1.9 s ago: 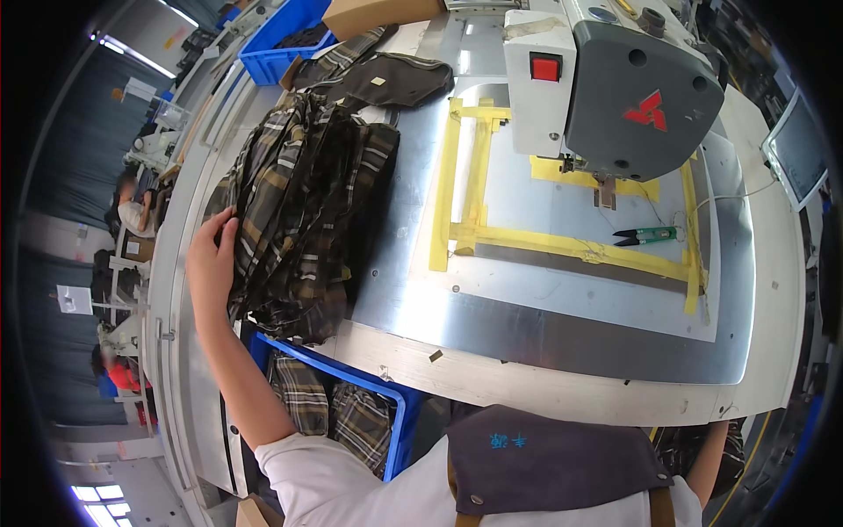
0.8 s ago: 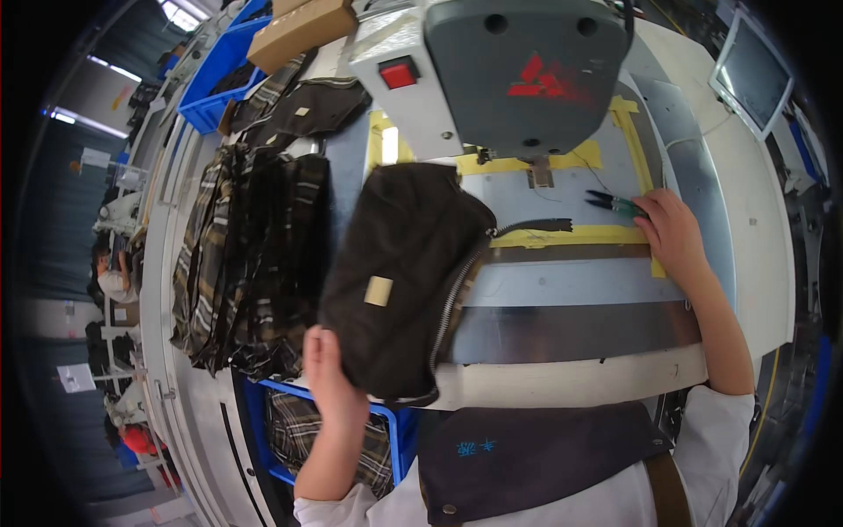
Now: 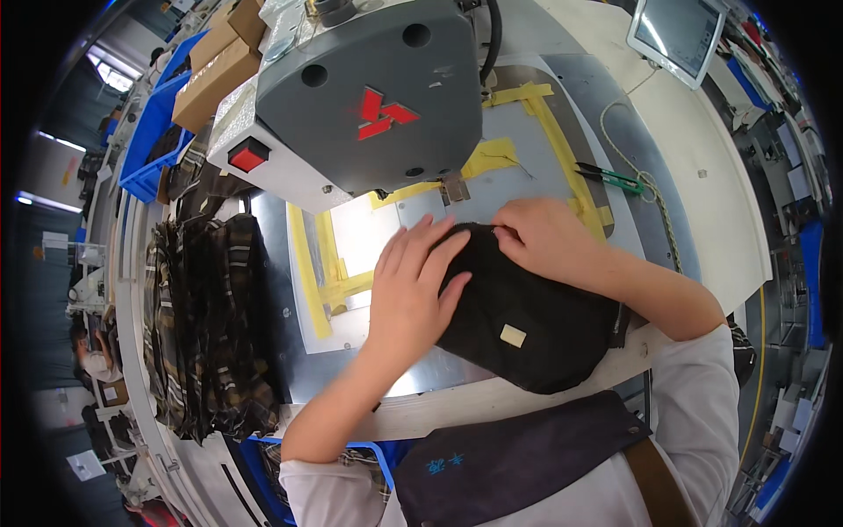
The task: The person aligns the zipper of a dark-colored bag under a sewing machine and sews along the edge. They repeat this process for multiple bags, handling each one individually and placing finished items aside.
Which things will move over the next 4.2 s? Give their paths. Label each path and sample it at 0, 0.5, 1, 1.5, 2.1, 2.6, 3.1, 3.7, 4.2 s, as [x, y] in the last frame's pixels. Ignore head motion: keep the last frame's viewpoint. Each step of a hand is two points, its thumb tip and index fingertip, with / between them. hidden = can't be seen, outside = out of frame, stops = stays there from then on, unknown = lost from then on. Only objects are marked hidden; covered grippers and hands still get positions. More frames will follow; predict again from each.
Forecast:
dark zippered bag with plaid exterior: [524, 311] [506, 317] [482, 301] [459, 321] [457, 319] [455, 325] stops
left hand: [467, 276]/[468, 252] [456, 243]/[451, 230] [427, 231]/[417, 225] [439, 234]/[440, 222] [454, 252]/[446, 241] [446, 255]/[445, 243] [450, 248]/[450, 242] [443, 249]/[442, 237] [439, 246]/[440, 232]
right hand: [502, 235]/[507, 232] [482, 246]/[490, 242] [486, 215]/[487, 207] [473, 239]/[470, 217] [472, 243]/[466, 237] [480, 256]/[471, 245] [466, 235]/[470, 229] [469, 237]/[469, 232] [479, 245]/[466, 235]

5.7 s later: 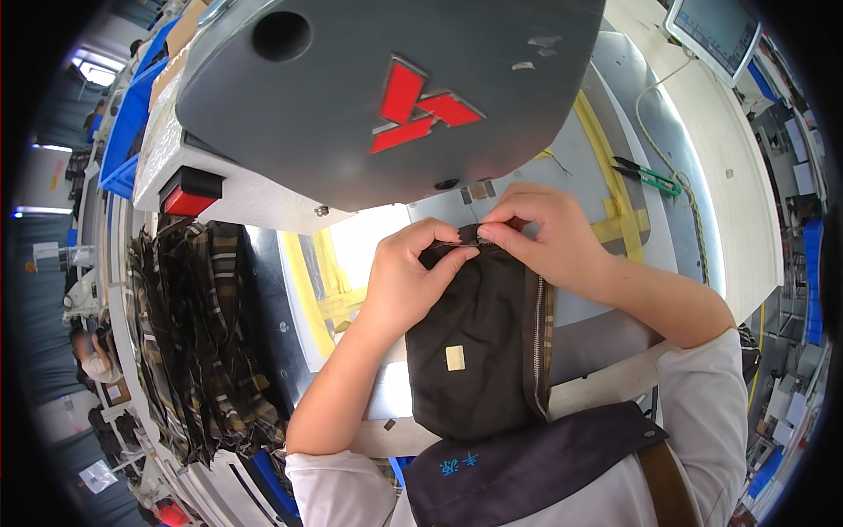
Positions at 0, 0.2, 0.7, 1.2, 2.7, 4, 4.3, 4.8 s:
right hand: [489, 232]/[493, 229] [490, 236]/[494, 230] [491, 250]/[489, 242] [489, 255]/[491, 246] [486, 252]/[489, 247] [489, 247]/[493, 242] stops

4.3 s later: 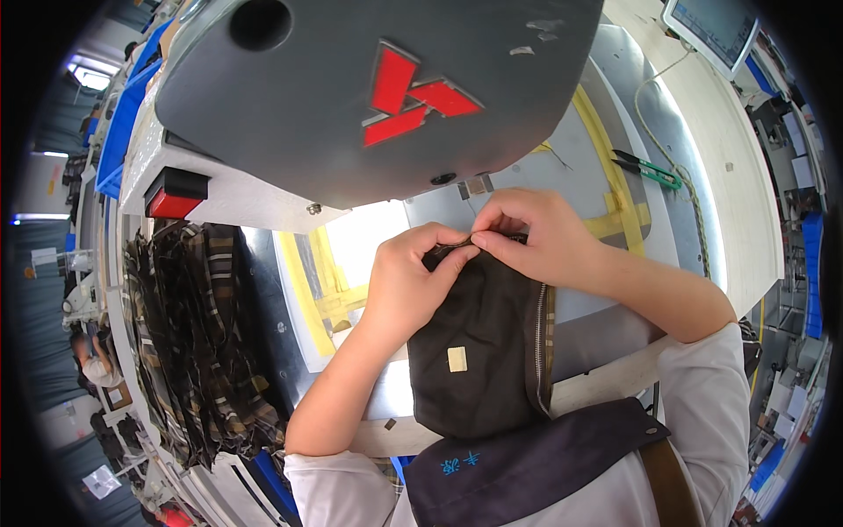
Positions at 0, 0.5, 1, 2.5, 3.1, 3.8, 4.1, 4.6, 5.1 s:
dark zippered bag with plaid exterior: [481, 343] [480, 338] [480, 337] [493, 310] [495, 303] [495, 303] [490, 303] stops
left hand: [465, 250]/[459, 243] [458, 242]/[452, 233] [456, 238]/[450, 229] [460, 198]/[445, 188] [459, 187]/[454, 170] [461, 186]/[454, 172] [455, 183]/[446, 171] [465, 229]/[458, 198] [471, 239]/[467, 195]
right hand: [482, 241]/[485, 232] [486, 243]/[490, 233] [487, 237]/[489, 227] [498, 182]/[496, 171] [498, 184]/[483, 179] [505, 195]/[487, 185] [500, 201]/[474, 184] [498, 201]/[475, 184] [500, 179]/[502, 169]

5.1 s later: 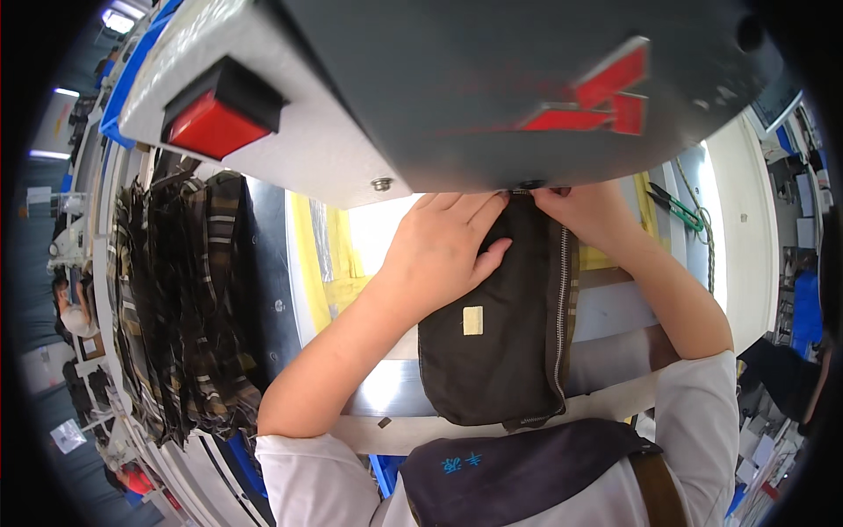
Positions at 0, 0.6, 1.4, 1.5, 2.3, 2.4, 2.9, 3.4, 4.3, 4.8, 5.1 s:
left hand: [499, 242]/[504, 196] [492, 242]/[499, 196] [482, 241]/[496, 202] [481, 239]/[496, 201] [482, 242]/[496, 195] [481, 243]/[495, 197] [476, 237]/[490, 192] [474, 225]/[473, 187] [483, 242]/[494, 201] stops
right hand: [535, 186]/[539, 177] [538, 193]/[525, 184] [539, 210]/[521, 184] [542, 213]/[521, 184] [543, 219]/[525, 191] [543, 220]/[526, 192] [542, 217]/[524, 190] [545, 197]/[528, 176] [547, 219]/[527, 187] stops

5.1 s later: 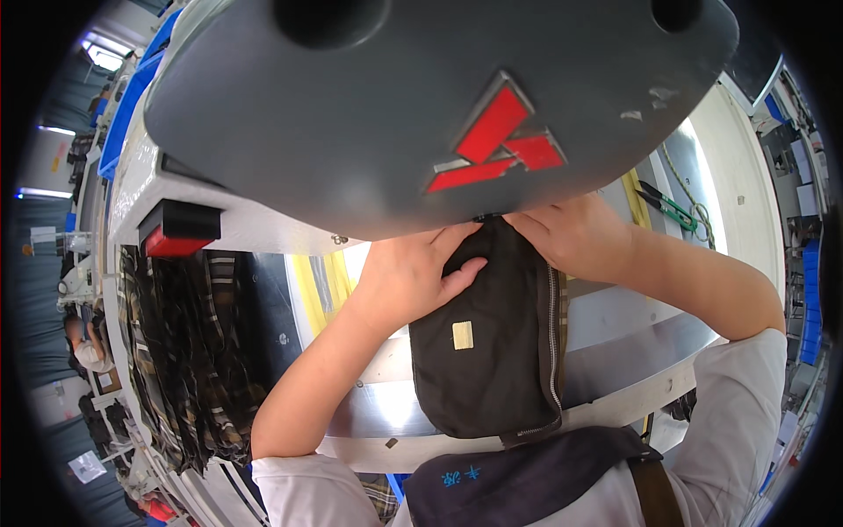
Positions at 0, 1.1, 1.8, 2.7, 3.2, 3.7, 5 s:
dark zippered bag with plaid exterior: [491, 329] [477, 328] [476, 399] [471, 400] [479, 409] [483, 405] [526, 367]
green thread snips: [669, 207] [669, 207] [667, 205] [522, 254] [601, 194] stops
left hand: [471, 263]/[476, 221] [459, 253]/[456, 220] [484, 340]/[485, 311] [480, 341]/[487, 318] [481, 341]/[491, 336] [484, 360]/[486, 370] [497, 284]/[476, 257]
right hand: [533, 237]/[511, 207] [517, 222]/[498, 200] [671, 220]/[668, 200] [518, 271]/[533, 250] [548, 343]/[538, 308] [525, 340]/[514, 284] [523, 280]/[527, 245]

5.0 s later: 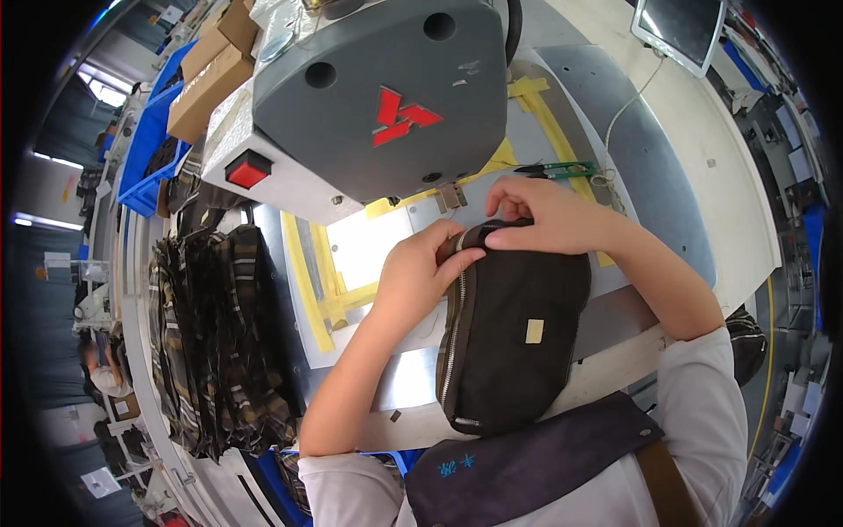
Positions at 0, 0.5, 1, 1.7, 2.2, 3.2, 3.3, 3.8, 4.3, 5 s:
dark zippered bag with plaid exterior: [511, 329] [521, 312] [515, 319] [515, 326] [513, 328] [514, 327] [514, 328] [520, 334] [508, 330] [510, 334]
left hand: [477, 258]/[458, 239] [466, 245]/[459, 227] [468, 266]/[470, 252] [458, 250]/[456, 251] [456, 249]/[451, 251] [465, 253]/[460, 238] [463, 256]/[460, 246] [475, 267]/[481, 263] [463, 263]/[453, 258] [469, 274]/[467, 271]
right hand: [493, 248]/[498, 222] [484, 244]/[486, 216] [486, 232]/[478, 227] [484, 245]/[475, 236] [494, 261]/[487, 255] [487, 249]/[485, 245] [488, 257]/[486, 253] [489, 244]/[492, 238] [497, 266]/[489, 257] [491, 261]/[495, 253]

